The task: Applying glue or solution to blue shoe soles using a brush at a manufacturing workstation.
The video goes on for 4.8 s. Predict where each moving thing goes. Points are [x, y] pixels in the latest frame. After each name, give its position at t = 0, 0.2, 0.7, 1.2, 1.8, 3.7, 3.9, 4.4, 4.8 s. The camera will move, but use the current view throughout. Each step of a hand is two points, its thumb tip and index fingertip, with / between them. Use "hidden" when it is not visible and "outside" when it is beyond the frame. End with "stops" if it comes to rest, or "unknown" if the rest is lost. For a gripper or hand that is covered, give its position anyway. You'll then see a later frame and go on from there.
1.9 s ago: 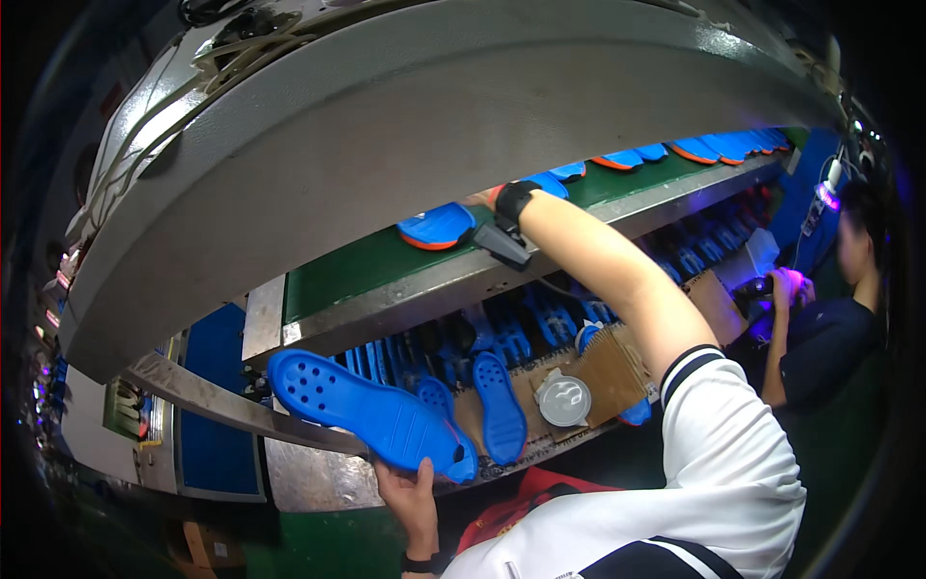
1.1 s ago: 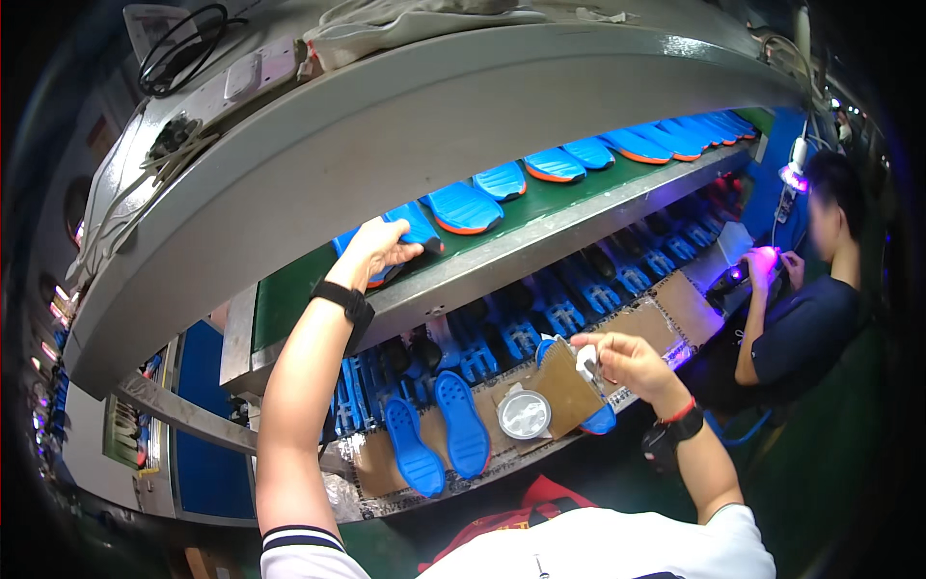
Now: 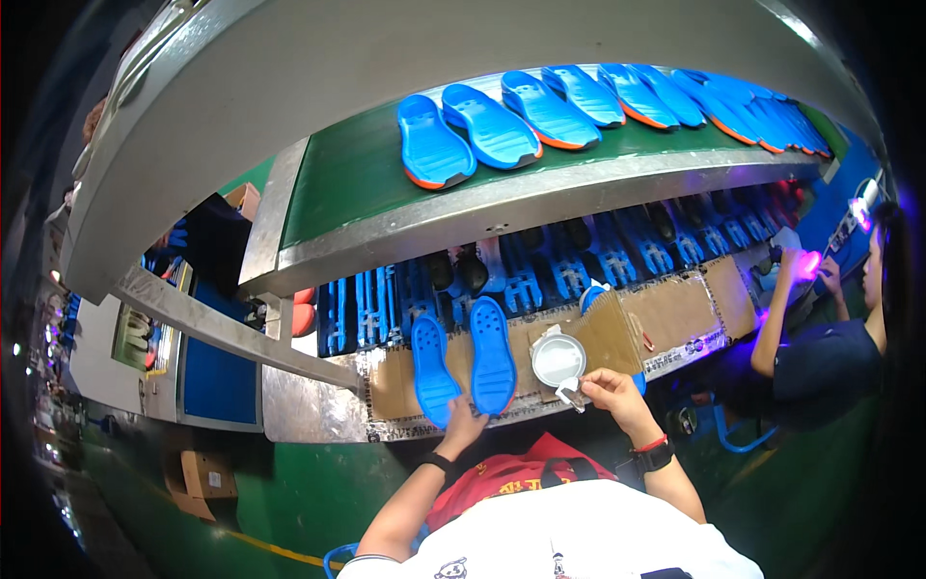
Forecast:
small metal glue applicator with white pad: [570, 392] [567, 395] [557, 396] [513, 390] [511, 391] [521, 405] [511, 410] [525, 414] [548, 414]
blue shoe sole: [492, 356] [489, 356] [441, 339] [432, 310] [438, 308] [411, 144] stops
blue shoe sole: hidden hidden hidden hidden hidden [288, 393] [293, 395] [358, 411] [448, 348]
left hand: [484, 414]/[467, 396] [489, 401]/[467, 387] [477, 401]/[457, 369] [483, 395]/[451, 363] [484, 396]/[453, 363] [301, 409]/[312, 412] [316, 419]/[327, 418] [407, 472]/[408, 460] [482, 394]/[481, 386]
right hand: [585, 387]/[580, 386] [583, 388]/[580, 388] [573, 392]/[572, 389] [532, 396]/[536, 387] [529, 394]/[531, 384] [538, 407]/[540, 399] [529, 411]/[531, 403] [543, 415]/[543, 408] [562, 416]/[564, 409]

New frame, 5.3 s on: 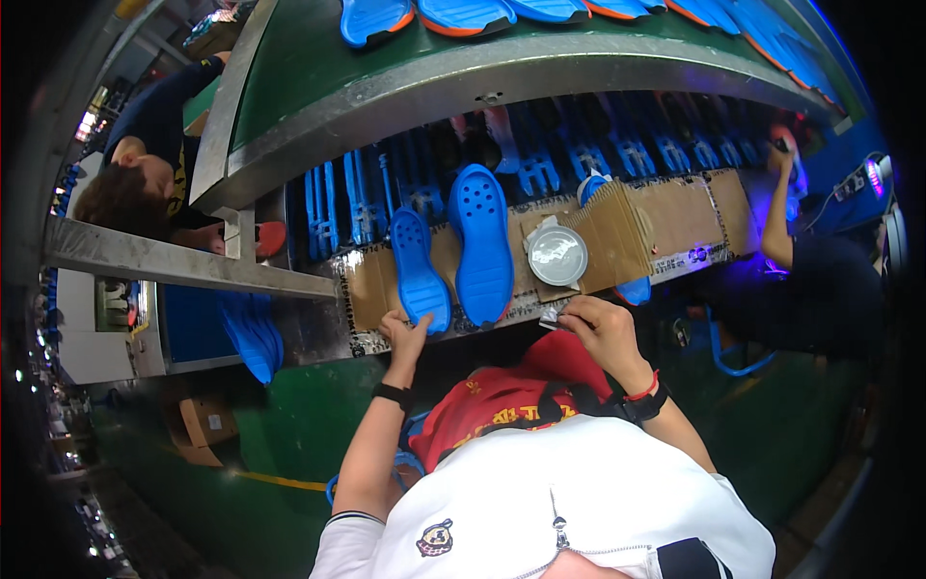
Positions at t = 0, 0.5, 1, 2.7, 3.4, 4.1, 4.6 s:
small metal glue applicator with white pad: [551, 317] [543, 318] [503, 307] [569, 279] [555, 261] [564, 266] [531, 289]
blue shoe sole: [420, 271] [383, 261] [395, 212] [338, 29] [389, 33] stops
blue shoe sole: [482, 243] [482, 243] [482, 243] [482, 243] [485, 245] [427, 205] [435, 186]
left hand: [432, 314]/[396, 307] [414, 313]/[398, 289] [465, 312]/[415, 275] [325, 69]/[335, 74] [463, 307]/[452, 289] [481, 291]/[454, 256] [498, 285]/[472, 255]
right hand: [568, 320]/[570, 312] [561, 320]/[565, 313] [526, 315]/[532, 303] [593, 286]/[598, 280] [560, 267]/[562, 263] [579, 268]/[580, 262] [552, 298]/[558, 286]

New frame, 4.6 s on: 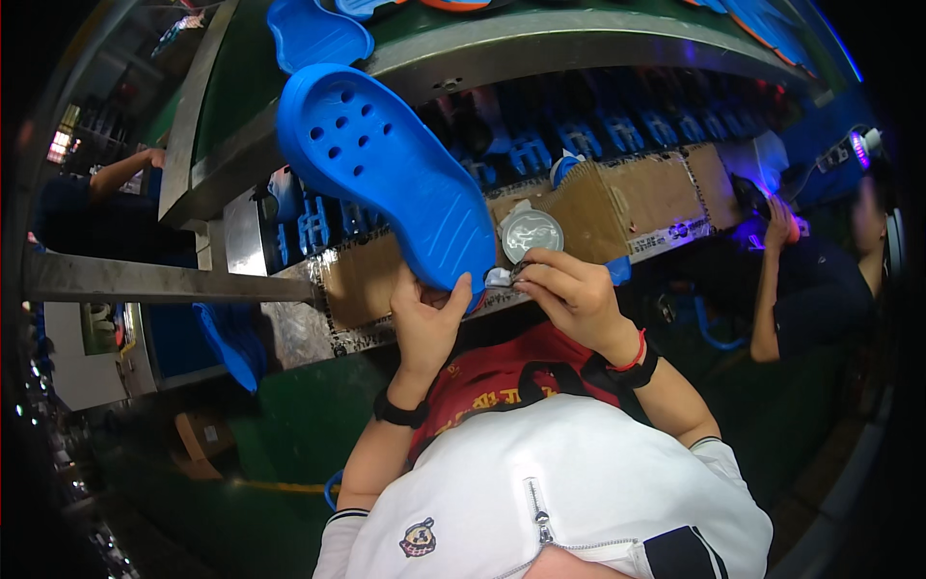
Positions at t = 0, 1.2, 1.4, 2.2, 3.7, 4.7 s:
small metal glue applicator with white pad: [501, 278] [577, 258] [568, 266] [540, 276] [479, 315] [546, 287]
blue shoe sole: [391, 181] outside outside outside stops
blue shoe sole: [457, 240] [457, 240] [457, 240] [457, 238] [401, 197] [260, 50]
left hand: [467, 275]/[439, 247] outside outside [444, 286]/[426, 274] [451, 307]/[426, 282] [236, 88]/[246, 87]
right hand: [523, 285]/[528, 273] [597, 263]/[602, 256] [589, 270]/[593, 263] [560, 280]/[564, 272] [502, 320]/[506, 305] [568, 293]/[576, 284]

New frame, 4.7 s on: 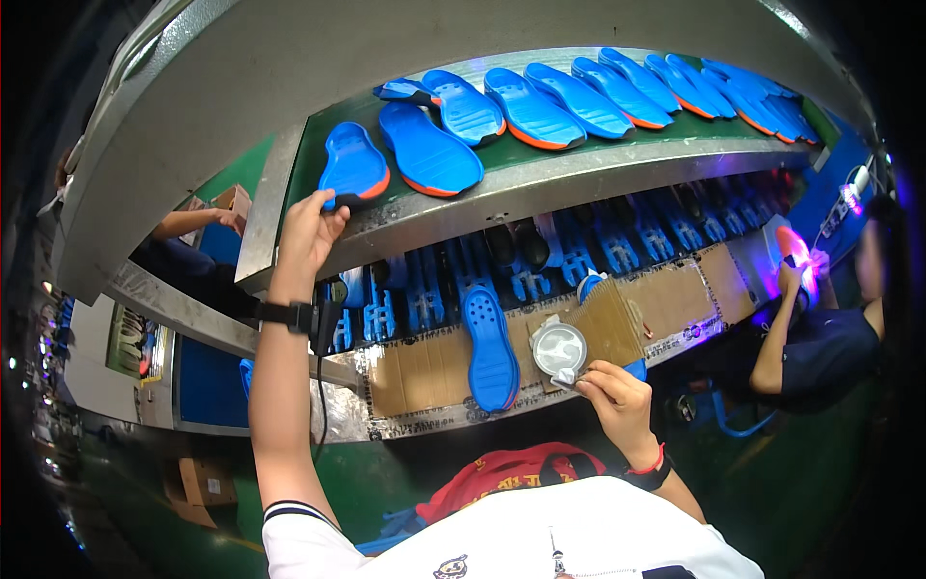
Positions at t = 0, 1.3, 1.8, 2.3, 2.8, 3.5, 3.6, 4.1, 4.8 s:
small metal glue applicator with white pad: [566, 381] [557, 352] [536, 372] [522, 385] [526, 367] [560, 362] [553, 368] [495, 381] [455, 396]
blue shoe sole: [353, 164] [369, 141] stops
blue shoe sole: [489, 347] [432, 344] [454, 300] [462, 299] [462, 294] [315, 162] [332, 157] stops
blue shoe sole: [246, 376] [246, 376] [246, 376] [246, 376] [246, 376] [246, 376] [246, 376] [273, 405] [297, 411]
left hand: [328, 189]/[334, 190] [463, 400]/[447, 374] [492, 378]/[471, 352] [496, 383]/[474, 352] [494, 378]/[467, 345] [292, 191]/[292, 191] [292, 207]/[277, 202] [272, 442]/[270, 458] [307, 445]/[309, 442]
right hand: [584, 385]/[590, 377] [561, 357]/[563, 355] [557, 377]/[559, 369] [541, 389]/[543, 379] [548, 372]/[550, 364] [574, 371]/[578, 364] [568, 372]/[571, 365] [516, 382]/[516, 377] [472, 397]/[472, 391]

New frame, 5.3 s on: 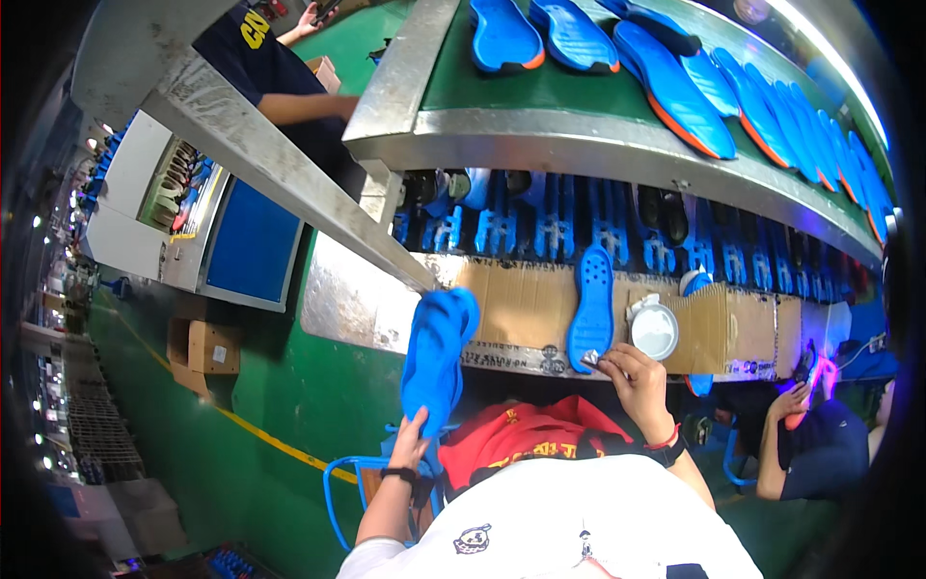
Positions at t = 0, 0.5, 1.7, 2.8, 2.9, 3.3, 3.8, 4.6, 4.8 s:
small metal glue applicator with white pad: [592, 359] [627, 376] [618, 372] [690, 353] [690, 353] [680, 361] [670, 355] [635, 359] [635, 362]
blue shoe sole: [434, 362] [449, 297] [583, 253] [699, 178] [689, 160] [668, 93] [697, 127] stops
blue shoe sole: hidden hidden [603, 370] [603, 370] [603, 370] [603, 370] [603, 370] [603, 370] [562, 319]
left hand: [421, 408]/[419, 398] [451, 338]/[437, 342] [589, 355]/[567, 324] [597, 200]/[587, 186] [582, 180]/[573, 172] [604, 108]/[597, 107] [588, 183]/[534, 127] [418, 328]/[409, 321] [418, 323]/[416, 318]
right hand: [608, 365]/[610, 360] [641, 382]/[645, 376] [633, 381]/[642, 373] [697, 366]/[704, 361] [697, 366]/[705, 361] [689, 366]/[695, 360] [680, 365]/[685, 360] [650, 367]/[653, 361] [649, 370]/[654, 363]

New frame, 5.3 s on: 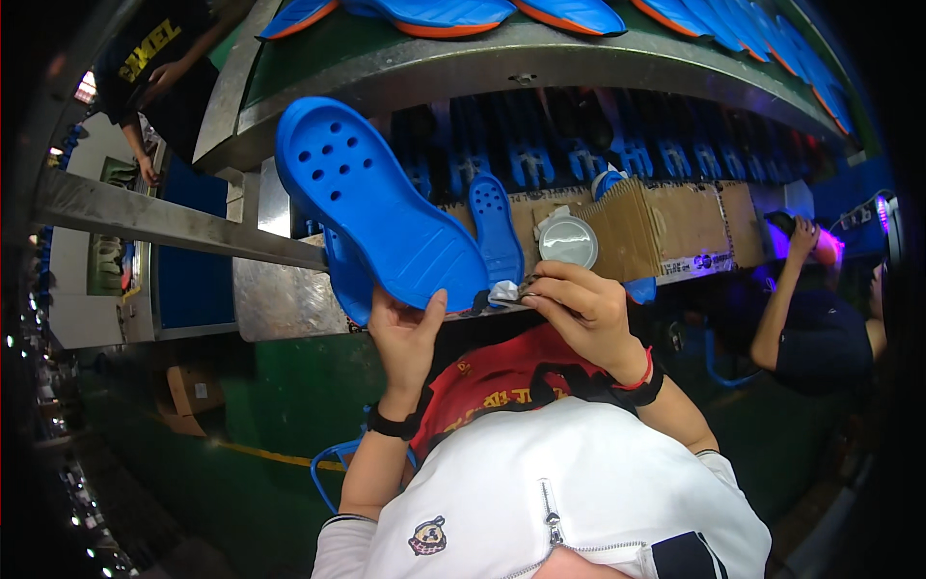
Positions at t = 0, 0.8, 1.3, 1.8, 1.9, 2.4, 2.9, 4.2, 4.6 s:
small metal glue applicator with white pad: [505, 294] [499, 293] [569, 250] [578, 270] [571, 272] [569, 250] [561, 252] [530, 278] [533, 263]
blue shoe sole: [495, 229] [495, 229] [495, 229] [495, 229] [495, 229] [495, 229] [505, 229] [497, 161] [486, 150]
blue shoe sole: [379, 207] [399, 186] [355, 122] [260, 48] [267, 40] [303, 41] stops
left hand: [442, 294]/[407, 264] [459, 290]/[433, 274] [428, 240]/[377, 202] [268, 75]/[266, 76] [270, 71]/[270, 72] [454, 278]/[434, 255] [472, 270]/[473, 265] [495, 272]/[465, 232] [496, 270]/[465, 228]
right hand: [534, 299]/[537, 288] [522, 299]/[527, 286] [581, 268]/[588, 259] [591, 282]/[598, 273] [586, 280]/[593, 271] [575, 256]/[577, 252] [566, 258]/[567, 256] [551, 287]/[557, 276] [555, 272]/[559, 261]

